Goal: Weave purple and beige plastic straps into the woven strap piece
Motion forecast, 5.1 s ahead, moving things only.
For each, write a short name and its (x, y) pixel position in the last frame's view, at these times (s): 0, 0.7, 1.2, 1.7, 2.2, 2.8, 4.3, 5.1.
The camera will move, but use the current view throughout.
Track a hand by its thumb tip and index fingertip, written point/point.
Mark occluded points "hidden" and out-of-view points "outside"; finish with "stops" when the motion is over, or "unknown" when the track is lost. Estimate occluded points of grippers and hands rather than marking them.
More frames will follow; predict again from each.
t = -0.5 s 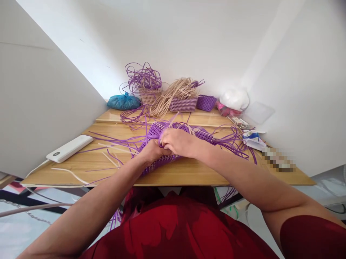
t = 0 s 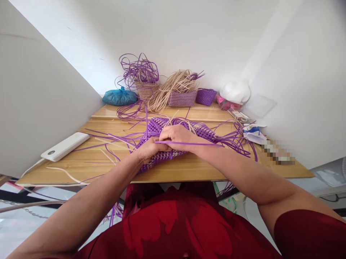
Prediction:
purple plastic strap: (187, 144) (172, 146) (174, 146) (175, 152) (183, 148) (185, 162) (185, 190) (181, 139)
beige plastic strap: hidden hidden hidden hidden hidden (182, 112) (195, 170) (191, 110)
left hand: (173, 151)/(172, 147) (172, 144)/(168, 143) (173, 146)/(169, 146) (172, 145)/(168, 148) (173, 147)/(170, 148) (171, 154)/(168, 155) (168, 165)/(168, 162) (175, 153)/(174, 153)
right hand: (163, 142)/(162, 147) (171, 155)/(174, 154) (177, 153)/(179, 159) (178, 158)/(179, 163) (174, 156)/(179, 162) (169, 144)/(171, 146) (165, 193)/(163, 176) (177, 162)/(174, 151)

